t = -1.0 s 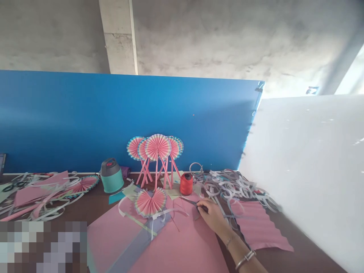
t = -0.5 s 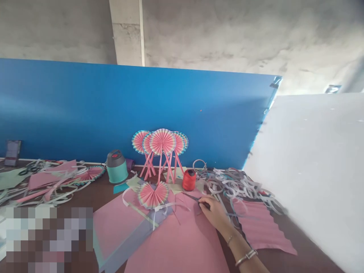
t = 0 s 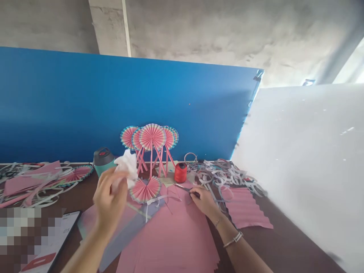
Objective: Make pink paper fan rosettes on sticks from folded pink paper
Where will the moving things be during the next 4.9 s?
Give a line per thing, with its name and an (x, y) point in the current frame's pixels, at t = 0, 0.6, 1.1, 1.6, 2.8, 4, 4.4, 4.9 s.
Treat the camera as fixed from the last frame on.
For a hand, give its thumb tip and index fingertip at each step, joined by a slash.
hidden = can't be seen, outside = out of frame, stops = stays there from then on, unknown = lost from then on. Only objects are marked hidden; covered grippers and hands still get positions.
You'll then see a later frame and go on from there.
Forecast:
crumpled white tissue: (126, 167) (121, 179) stops
pink paper sheet: (169, 229) (173, 223) (184, 215) (194, 194) (163, 192) (171, 198) stops
left hand: (111, 206)/(116, 195) (180, 265)/(187, 255) (179, 238)/(179, 241) (182, 178)/(183, 184) (162, 225)/(170, 221) (150, 233)/(156, 230) (156, 232)/(157, 232) (154, 228)/(154, 235)

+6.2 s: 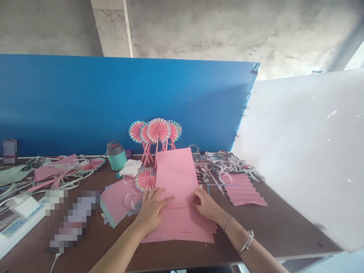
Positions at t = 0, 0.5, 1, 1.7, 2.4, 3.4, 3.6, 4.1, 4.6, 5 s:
left hand: (157, 208)/(173, 200) (158, 210)/(177, 207) (150, 211)/(168, 208) (163, 208)/(161, 210) (160, 205)/(159, 208) (158, 211)/(167, 212) (148, 212)/(160, 212) (147, 215)/(158, 214) (161, 209)/(160, 213) (162, 210)/(163, 214)
right hand: (195, 203)/(195, 202) (197, 204)/(195, 204) (203, 203)/(200, 203) (198, 202)/(200, 204) (196, 203)/(198, 206) (197, 211)/(189, 213) (201, 211)/(193, 213) (214, 207)/(208, 211) (196, 209)/(197, 213) (195, 208)/(196, 212)

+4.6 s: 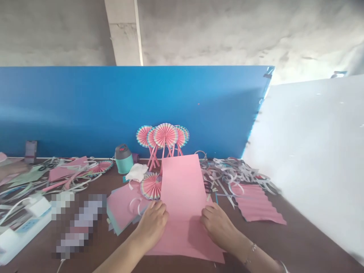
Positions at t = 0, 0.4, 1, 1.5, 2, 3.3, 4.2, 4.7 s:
left hand: (166, 219)/(165, 224) (167, 221)/(168, 225) (166, 214)/(168, 218) (167, 213)/(175, 213) (176, 220)/(182, 219) (169, 223)/(174, 226) (173, 212)/(178, 217) (172, 228)/(180, 218)
right hand: (204, 222)/(205, 227) (203, 222)/(204, 226) (204, 215)/(206, 219) (206, 216)/(208, 218) (205, 213)/(208, 214) (199, 220)/(197, 223) (201, 215)/(196, 218) (197, 229)/(188, 218)

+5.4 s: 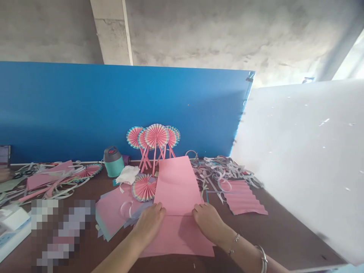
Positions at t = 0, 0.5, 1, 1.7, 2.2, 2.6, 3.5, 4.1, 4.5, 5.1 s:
pink paper sheet: (176, 187) (176, 186) (176, 186) (177, 187) (176, 188) (176, 187) (175, 188) (176, 187) (176, 187) (166, 187)
left hand: (158, 217)/(162, 222) (161, 212)/(164, 216) (164, 220)/(175, 213) (156, 217)/(162, 219) (159, 214)/(163, 219) (164, 218)/(171, 216) (155, 216)/(162, 220) (159, 218)/(172, 210) (153, 219)/(162, 217) (164, 202)/(170, 199)
right hand: (200, 218)/(196, 221) (201, 212)/(196, 216) (187, 219)/(180, 213) (199, 217)/(195, 219) (201, 213)/(195, 214) (191, 215)/(184, 213) (201, 216)/(197, 217) (190, 214)/(183, 211) (197, 217)/(194, 219) (187, 222)/(180, 220)

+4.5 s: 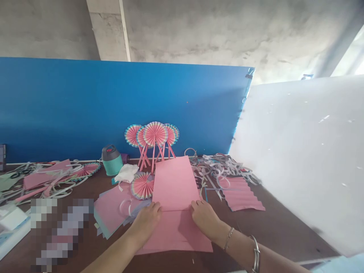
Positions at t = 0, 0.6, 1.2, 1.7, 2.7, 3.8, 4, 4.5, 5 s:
pink paper sheet: (175, 184) (165, 184) (167, 174) (164, 172) (159, 168) stops
black-handled scissors: hidden (193, 182) (197, 189) (200, 196) (165, 203) stops
left hand: (152, 216)/(161, 214) (163, 199)/(168, 196) (154, 176)/(155, 177) unknown
right hand: (195, 213)/(193, 215) (185, 218)/(179, 216) (199, 184)/(190, 180) (206, 207)/(199, 201) (164, 217)/(169, 212) stops

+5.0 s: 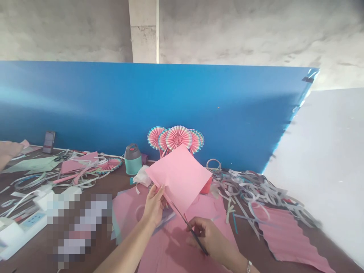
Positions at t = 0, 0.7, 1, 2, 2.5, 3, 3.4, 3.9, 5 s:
pink paper sheet: (179, 178) (182, 182) (184, 183) (185, 184) (189, 188) (191, 190) (189, 189) (192, 191) (197, 193)
black-handled scissors: (189, 226) (188, 224) (187, 224) (189, 227) (191, 228) (193, 231) (193, 230) (198, 233) (202, 239)
left hand: (166, 186)/(164, 182) (169, 188)/(167, 183) (171, 189)/(170, 186) (171, 190)/(171, 184) (168, 187)/(171, 189) (171, 188)/(173, 191) (171, 189)/(172, 191) (173, 191)/(174, 194) (176, 192)/(178, 195)
right hand: (185, 243)/(188, 235) (187, 240)/(188, 234) (188, 238)/(188, 234) (189, 237)/(191, 236) (191, 236)/(194, 236) (191, 238)/(196, 238) (188, 235)/(197, 237) (188, 236)/(202, 235) (193, 232)/(194, 223)

